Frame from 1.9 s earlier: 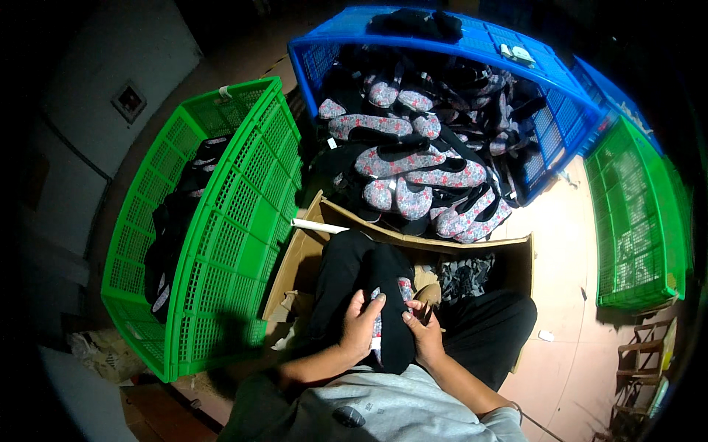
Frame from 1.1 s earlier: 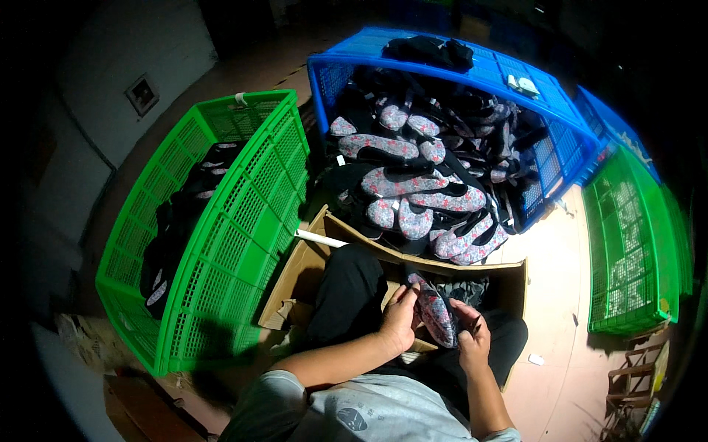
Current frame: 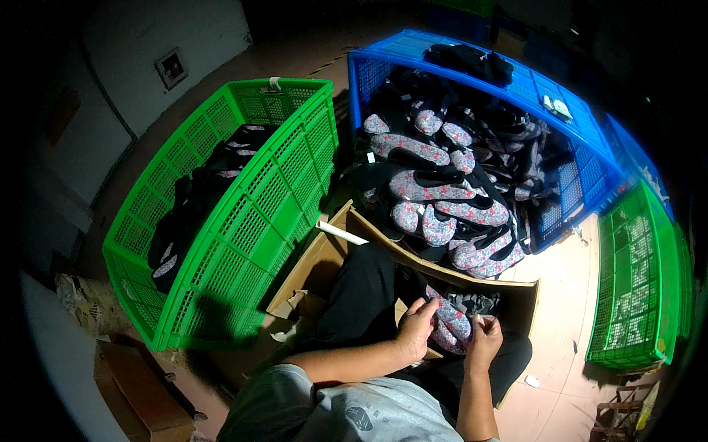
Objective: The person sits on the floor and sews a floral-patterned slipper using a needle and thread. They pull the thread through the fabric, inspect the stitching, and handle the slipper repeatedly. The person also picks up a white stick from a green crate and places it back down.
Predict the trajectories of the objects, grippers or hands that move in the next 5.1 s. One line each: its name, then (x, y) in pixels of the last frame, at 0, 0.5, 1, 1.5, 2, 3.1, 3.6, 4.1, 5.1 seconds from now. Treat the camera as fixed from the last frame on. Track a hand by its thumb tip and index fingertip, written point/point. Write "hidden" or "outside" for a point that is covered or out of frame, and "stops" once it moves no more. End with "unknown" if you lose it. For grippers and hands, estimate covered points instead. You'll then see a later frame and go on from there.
black slipper with floral lining: (448, 323) (456, 310) (449, 320) (429, 313) (433, 314) (395, 341) (396, 336) (396, 303) (388, 314)
small metal thread snips: (482, 323) (504, 333) (492, 331) (479, 328) hidden (405, 356) (402, 340) (410, 328) (424, 304)
left hand: (435, 301)/(435, 301) (425, 293)/(434, 292) (430, 308)/(438, 304) (419, 305)/(426, 303) (414, 302)/(424, 299) (387, 334)/(380, 330) (389, 322)/(385, 315) (380, 296)/(377, 280) (374, 323)/(367, 312)
right hand: (478, 316)/(478, 320) (493, 322)/(490, 326) (460, 330)/(467, 325) (463, 319)/(462, 325) (467, 317)/(465, 320) (391, 364)/(399, 346) (390, 336)/(399, 328) (403, 284)/(399, 291) (406, 297)/(405, 298)

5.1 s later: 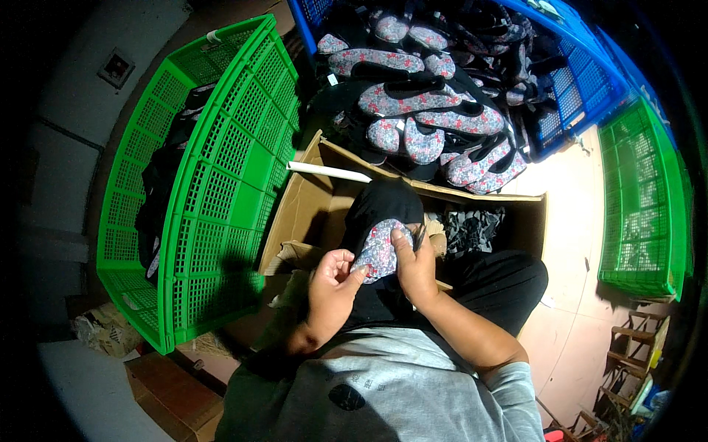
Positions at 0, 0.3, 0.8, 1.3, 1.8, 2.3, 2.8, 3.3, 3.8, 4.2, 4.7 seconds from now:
black slipper with floral lining: (379, 256) (382, 257) (371, 253) (363, 250) (369, 257) (364, 251) (359, 240) (362, 239) (357, 250) stops
small metal thread snips: (419, 238) (418, 245) (401, 254) (398, 256) (394, 258) (391, 260) (381, 255) (393, 266) (422, 268) (428, 273) hidden
left hand: (365, 270)/(355, 259) (363, 271)/(360, 264) (349, 244)/(351, 233) (365, 264)/(362, 234) (361, 265)/(362, 239) (346, 226)/(342, 214) (335, 201)/(335, 193) (330, 220)/(335, 212) (304, 207)/(333, 186) (318, 215)/(342, 174) (341, 204)/(340, 179)
right hand: (397, 233)/(397, 234) (399, 239)/(399, 236) (381, 251)/(378, 251) (392, 260)/(378, 254) (390, 255)/(403, 233) (386, 270)/(385, 255) (373, 265)/(376, 248) (384, 273)/(383, 264) (402, 276)/(397, 265) (408, 278)/(403, 271) (411, 288)/(405, 275)

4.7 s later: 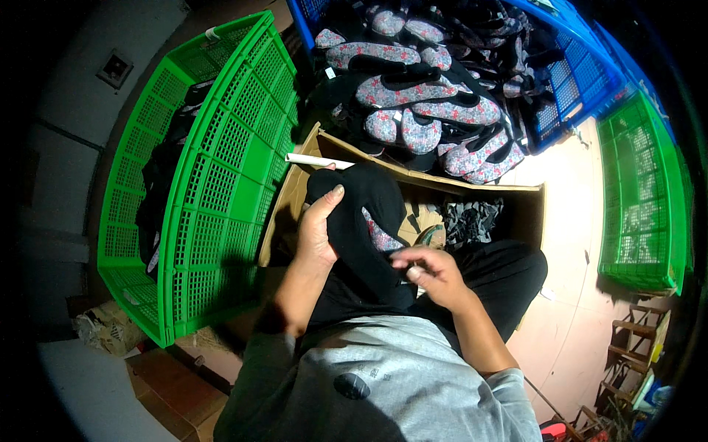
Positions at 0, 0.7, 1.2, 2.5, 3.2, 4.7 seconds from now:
black slipper with floral lining: (358, 238) (392, 234) (392, 237) (390, 233) (376, 245) (371, 225)
left hand: (339, 189)/(337, 166) (328, 185)/(331, 180) (325, 188)/(332, 198) (320, 185)/(332, 180) (365, 209)/(359, 176) (361, 206)/(373, 195)
right hand: (409, 272)/(403, 259) (454, 227)/(446, 232) (443, 228)/(436, 233) (450, 229)/(442, 233) (417, 249)/(410, 240) (427, 239)/(416, 240)

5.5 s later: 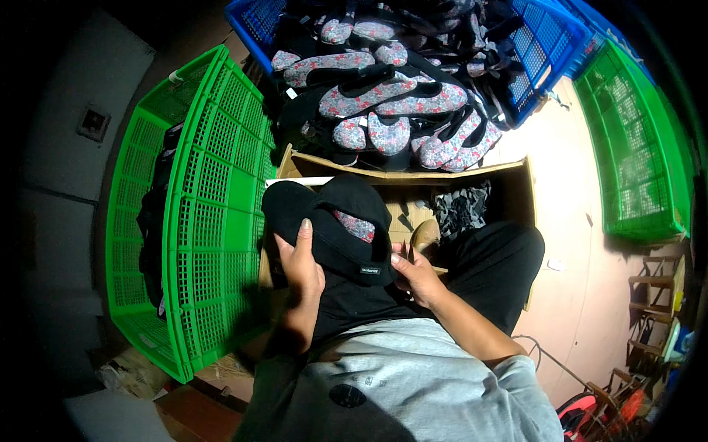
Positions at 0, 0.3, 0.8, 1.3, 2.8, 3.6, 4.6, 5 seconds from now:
small metal thread snips: (407, 253) (413, 251) (413, 249) (408, 251) (392, 253) (392, 251) (408, 227) (412, 230)
left hand: (305, 222)/(285, 209) (351, 260)/(342, 246) (378, 276)/(367, 266) (394, 276)/(382, 269) (387, 259)/(381, 253) (389, 255)/(380, 254) (388, 257)/(380, 252) (385, 259)/(380, 250)
right hand: (393, 256)/(388, 249) (390, 256)/(392, 246) (399, 248)/(392, 248) (397, 250)/(388, 250) (394, 264)/(388, 244) (395, 262)/(390, 247) (410, 243)/(404, 226) (418, 239)/(409, 235)

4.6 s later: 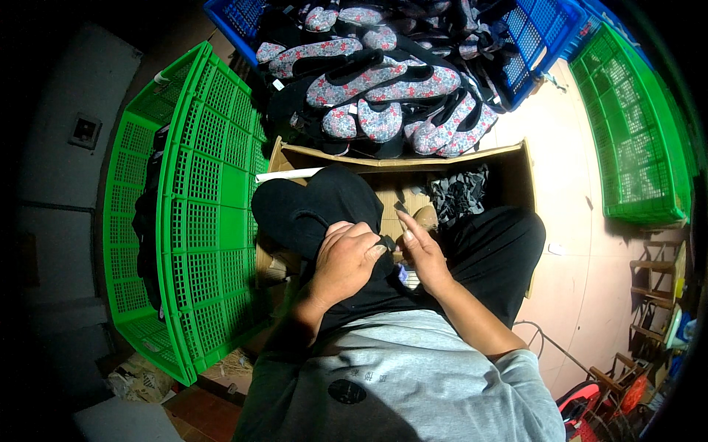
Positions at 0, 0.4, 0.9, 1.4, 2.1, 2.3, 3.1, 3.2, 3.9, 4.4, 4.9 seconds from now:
black slipper with floral lining: (315, 225) (315, 227) (316, 230) (317, 230) (327, 232) (327, 232) (321, 233) (321, 231) (390, 241) (397, 247) (342, 239)
small metal thread snips: (403, 217) (408, 220) (396, 238) (403, 240) (420, 233) (417, 237) (406, 247) (403, 245) (436, 224) (459, 209) (432, 238)
left hand: (383, 250)/(375, 245) (379, 253)/(374, 243) (372, 252)/(367, 239) (374, 261)/(368, 243) (367, 267)/(360, 256) (367, 258)/(358, 247) (377, 242)/(369, 236) (382, 243)/(375, 239) (425, 327)/(405, 317) (384, 326)/(359, 311) (346, 263)/(350, 244)
right hand: (406, 233)/(399, 216) (414, 229)/(405, 224) (399, 246)/(395, 234) (394, 253)/(391, 245) (406, 234)/(401, 239) (405, 240)/(397, 241) (396, 251)/(385, 250) (396, 249)/(383, 250) (423, 222)/(400, 226) (445, 210)/(438, 194) (415, 232)/(410, 215)

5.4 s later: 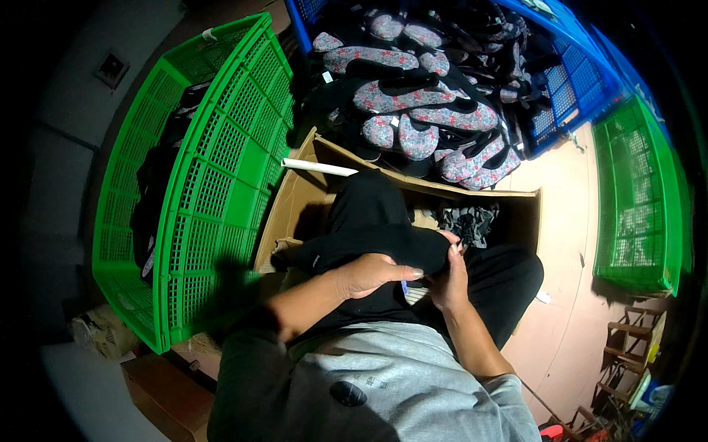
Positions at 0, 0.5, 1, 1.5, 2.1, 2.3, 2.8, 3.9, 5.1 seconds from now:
black slipper with floral lining: (367, 249) (369, 246) (420, 248) (418, 228) (442, 225) (437, 226) (435, 227) (438, 230) (461, 224)
left hand: (414, 272)/(423, 267) (417, 264)/(428, 257) (413, 244)/(434, 235) (403, 198)/(428, 190) (419, 240)/(410, 211) (412, 240)/(409, 213) (407, 232)/(404, 217) (424, 255)/(427, 250) (427, 293)/(430, 291)
right hand: (453, 244)/(437, 234) (453, 243)/(438, 232) (451, 258)/(428, 240) (427, 262)/(406, 248) (457, 247)/(430, 237) (452, 249)/(429, 238) (452, 248)/(426, 237) (452, 246)/(423, 241) (468, 249)/(438, 235)

